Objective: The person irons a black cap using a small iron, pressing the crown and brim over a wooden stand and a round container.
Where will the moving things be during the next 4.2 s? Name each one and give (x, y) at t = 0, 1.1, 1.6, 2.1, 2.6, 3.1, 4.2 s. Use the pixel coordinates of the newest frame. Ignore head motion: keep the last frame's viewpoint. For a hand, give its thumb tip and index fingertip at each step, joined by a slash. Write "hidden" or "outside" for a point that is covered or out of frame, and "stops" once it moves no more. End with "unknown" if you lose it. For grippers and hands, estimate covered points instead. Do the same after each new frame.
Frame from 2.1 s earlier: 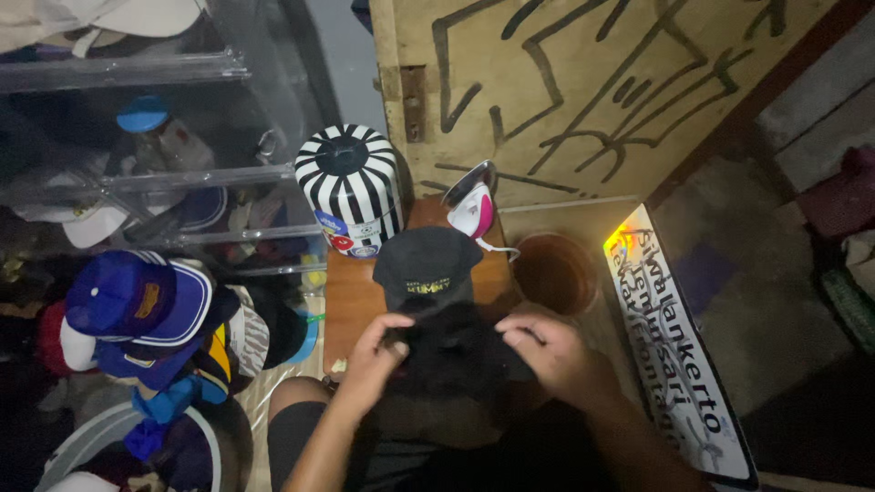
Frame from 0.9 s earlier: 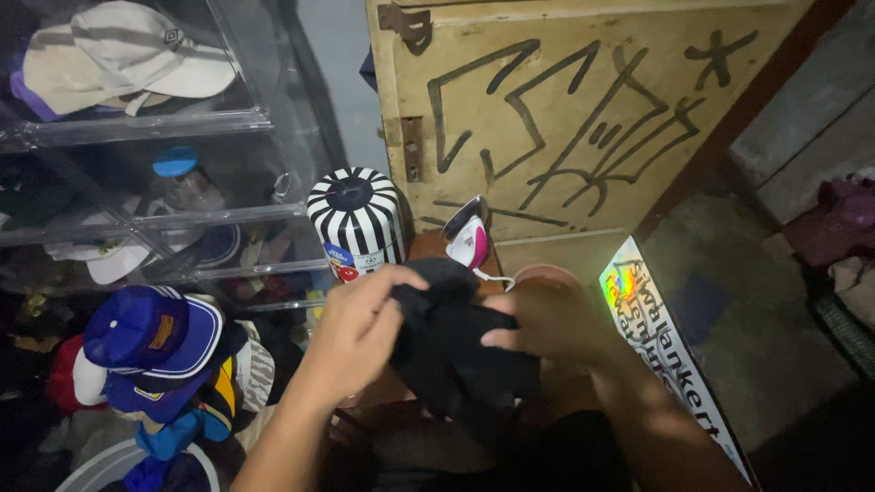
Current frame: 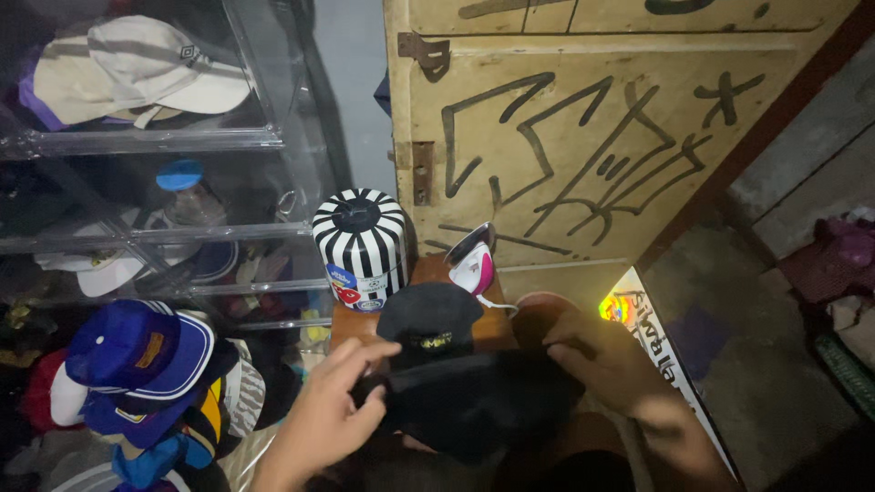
black pressing cloth: (472, 399) (486, 377) (485, 462) (450, 403) (435, 391) (435, 396) (422, 403)
small pink and white iron: (473, 261) (473, 261) (473, 261) (473, 261) (473, 261) (473, 261) (453, 360)
left hand: (377, 392)/(399, 348) (425, 376)/(424, 355) (374, 427)/(376, 438) (384, 352)/(383, 352) stops
right hand: (552, 350)/(548, 350) (583, 324)/(576, 310) (612, 404)/(607, 401) (520, 342)/(530, 334) (454, 382)/(455, 358) (467, 348)/(480, 332) (489, 353)/(478, 350)

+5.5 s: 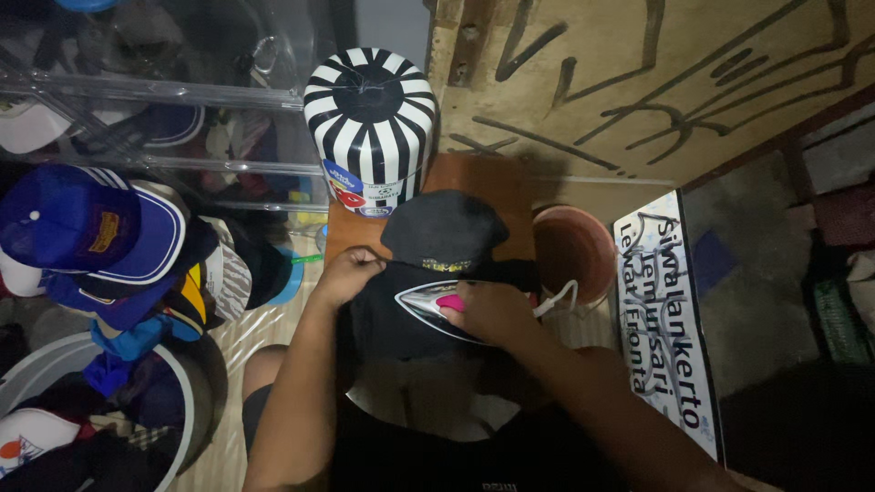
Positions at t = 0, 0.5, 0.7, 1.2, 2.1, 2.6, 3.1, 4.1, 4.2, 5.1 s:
black cap with yellow lettering: (444, 236) (444, 236) (444, 236) (444, 236) (444, 236) (444, 236) (444, 236) (444, 236) (444, 236) (428, 228)
small pink and white iron: (458, 309) (457, 309) (457, 308) (457, 308) (457, 308) (446, 308) (440, 308) (462, 298) (440, 306) (477, 297)
left hand: (386, 264)/(382, 268) (385, 264)/(373, 254) (386, 259)/(375, 238) (387, 260)/(376, 237) (382, 265)/(400, 244) (381, 263)/(398, 247) (378, 256)/(395, 243) (376, 258)/(394, 243) (378, 259)/(396, 248) (495, 245)/(496, 245)
right hand: (444, 313)/(466, 301) (443, 313)/(466, 303) (442, 313)/(467, 303) (444, 314)/(468, 303) (444, 313)/(468, 303) (437, 307)/(461, 304) (429, 302)/(453, 303) (456, 303)/(473, 295) (435, 315)/(452, 302) (467, 312)/(481, 298)

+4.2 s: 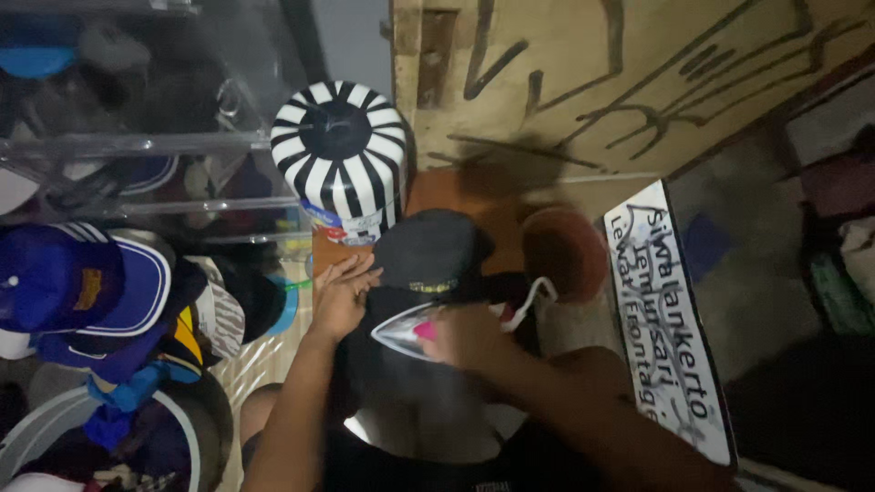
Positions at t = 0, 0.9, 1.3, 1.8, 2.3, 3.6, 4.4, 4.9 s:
black cap with yellow lettering: (432, 253) (419, 245) (414, 245) (408, 247) (405, 237) (428, 249) stops
small pink and white iron: (431, 332) (466, 319) (467, 322) (464, 319) (463, 306) (412, 327) (426, 331) (408, 322)
left hand: (367, 285)/(384, 272) (483, 259)/(484, 258) (483, 255)/(486, 252) (486, 245)/(489, 238) (472, 237)/(471, 223) (363, 276)/(359, 271) stops
right hand: (428, 341)/(444, 324) (461, 332)/(473, 315) (461, 334)/(473, 317) (461, 330)/(478, 322) (457, 325)/(472, 303) (412, 329)/(425, 326) (425, 330)/(434, 329) (412, 328)/(417, 317)

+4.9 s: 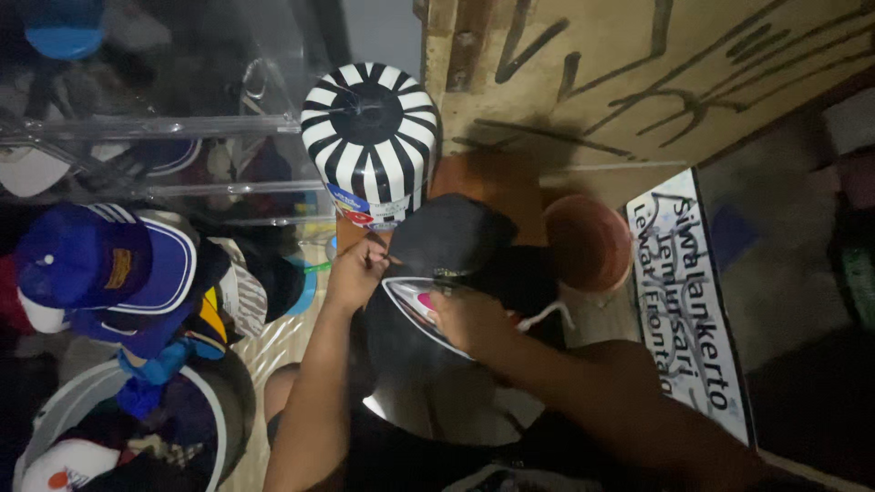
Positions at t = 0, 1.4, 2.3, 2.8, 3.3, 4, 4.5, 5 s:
black pressing cloth: (431, 348) (436, 333) (438, 338) (437, 341) (428, 334) (414, 345) (417, 335) (433, 330)
small pink and white iron: (431, 310) (483, 303) (477, 306) (466, 309) (458, 323) (420, 308) (437, 312) (481, 324)
left hand: (386, 263)/(383, 251) (381, 266)/(375, 258) (383, 263)/(373, 266) (385, 263)/(378, 263) (384, 260)/(376, 261) stops
right hand: (435, 316)/(440, 305) (481, 316)/(490, 308) (487, 314)/(503, 290) (472, 315)/(488, 301) (455, 327)/(476, 323) (426, 316)/(442, 313) (440, 324)/(456, 318) (483, 326)/(495, 315)

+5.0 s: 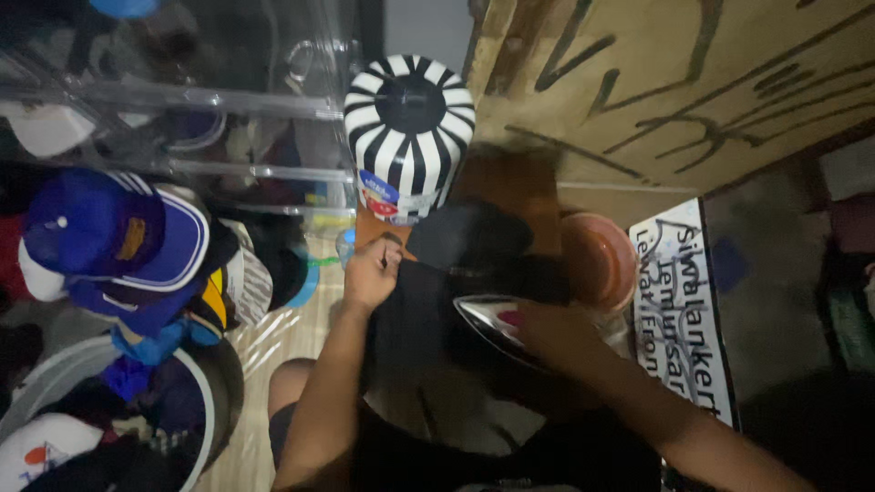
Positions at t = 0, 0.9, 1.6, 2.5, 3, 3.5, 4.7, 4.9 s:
black cap with yellow lettering: (469, 239) (469, 239) (472, 261) (471, 255) (506, 320) (516, 407) (538, 385) (579, 388)
black pressing cloth: (448, 331) (494, 358) (505, 378) stops
small pink and white iron: (505, 325) (539, 166) (552, 188) stops
left hand: (397, 258)/(396, 254) (432, 388)/(443, 379) (443, 296)/(416, 267) (410, 259)/(415, 245) (416, 339)/(419, 314) (458, 394)/(471, 376) (503, 412)/(460, 316) (549, 460)/(505, 342)
right hand: (502, 329)/(513, 320) (538, 180)/(550, 176) (535, 248)/(549, 240) (526, 291)/(523, 272) (576, 352)/(564, 331) (570, 369)/(583, 378) (577, 413)/(630, 335) (608, 410)/(651, 324)

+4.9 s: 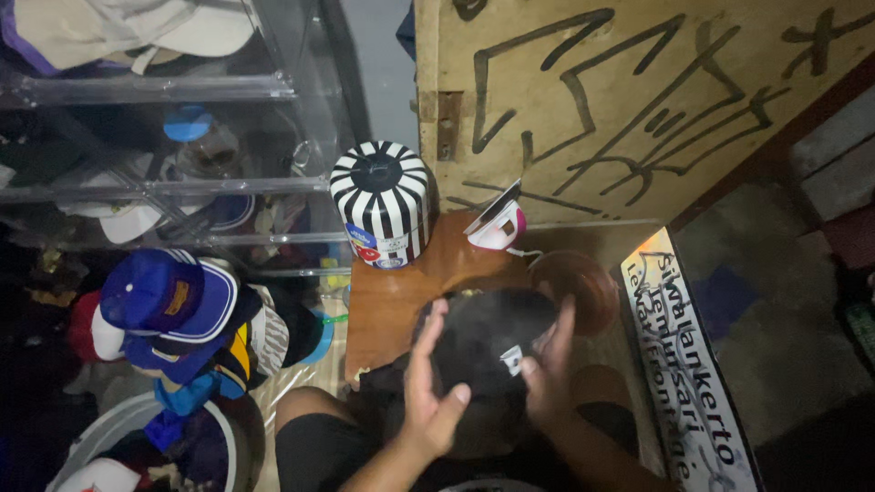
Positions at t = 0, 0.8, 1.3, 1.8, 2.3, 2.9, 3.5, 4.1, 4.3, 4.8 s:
black cap with yellow lettering: (488, 344) (471, 356) (466, 362) (463, 366) (450, 330) (441, 279) (438, 291) (435, 277) stops
black pressing cloth: (394, 380) (394, 380) (394, 380) (394, 380) (394, 380) (394, 380) (459, 372) (476, 363) (454, 350) (463, 375)
left hand: (450, 381)/(427, 312) (446, 322)/(435, 295) (430, 317)/(417, 284) (403, 312)/(394, 284) (394, 327)/(398, 316) (409, 311)/(392, 292) (432, 340)/(418, 316) (467, 330)/(477, 317) (421, 313)/(433, 296) (448, 314)/(465, 301)
right hand: (523, 368)/(560, 304) (525, 344)/(518, 324) (517, 352)/(506, 325) (516, 350)/(503, 324) (516, 326)/(514, 298) (493, 300)/(489, 291) (515, 368)/(514, 371) (504, 344)/(513, 318) (521, 313)/(517, 312) (482, 346)/(485, 327)

